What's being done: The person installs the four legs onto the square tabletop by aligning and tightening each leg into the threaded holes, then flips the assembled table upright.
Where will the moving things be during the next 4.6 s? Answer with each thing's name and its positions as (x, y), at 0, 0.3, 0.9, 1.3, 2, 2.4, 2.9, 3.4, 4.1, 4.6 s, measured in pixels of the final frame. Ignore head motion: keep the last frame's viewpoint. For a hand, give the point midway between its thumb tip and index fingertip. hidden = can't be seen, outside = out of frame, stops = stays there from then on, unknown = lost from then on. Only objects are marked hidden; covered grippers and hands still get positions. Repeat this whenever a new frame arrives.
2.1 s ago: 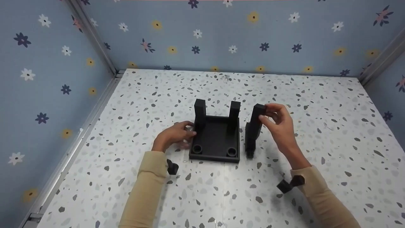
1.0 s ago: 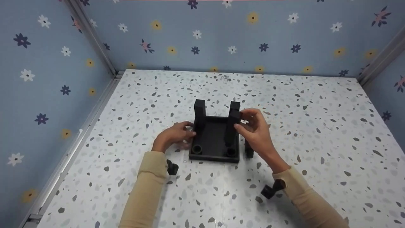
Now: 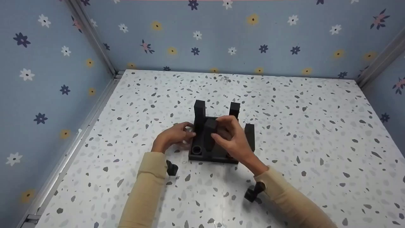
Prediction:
black square table leg: (208, 135) (202, 137) (197, 138) (195, 140) (194, 140) (193, 140) (191, 139) (196, 139) stops

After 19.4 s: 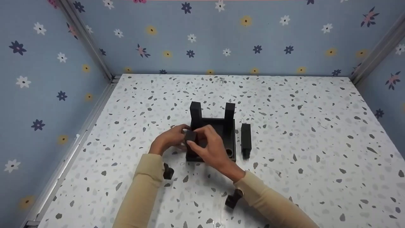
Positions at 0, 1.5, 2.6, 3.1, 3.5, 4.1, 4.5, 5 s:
right hand: (186, 135) (198, 128) (235, 115) (245, 116) (249, 119) (247, 124) (245, 125) (241, 126)

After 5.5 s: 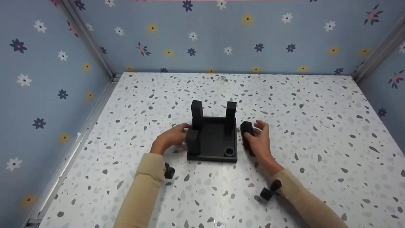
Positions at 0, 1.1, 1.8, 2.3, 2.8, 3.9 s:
black square table leg: (248, 138) (251, 135) (251, 131) (247, 130) (242, 132) (231, 140)
right hand: (246, 124) (248, 120) (253, 116) (250, 116) (244, 119) (231, 131)

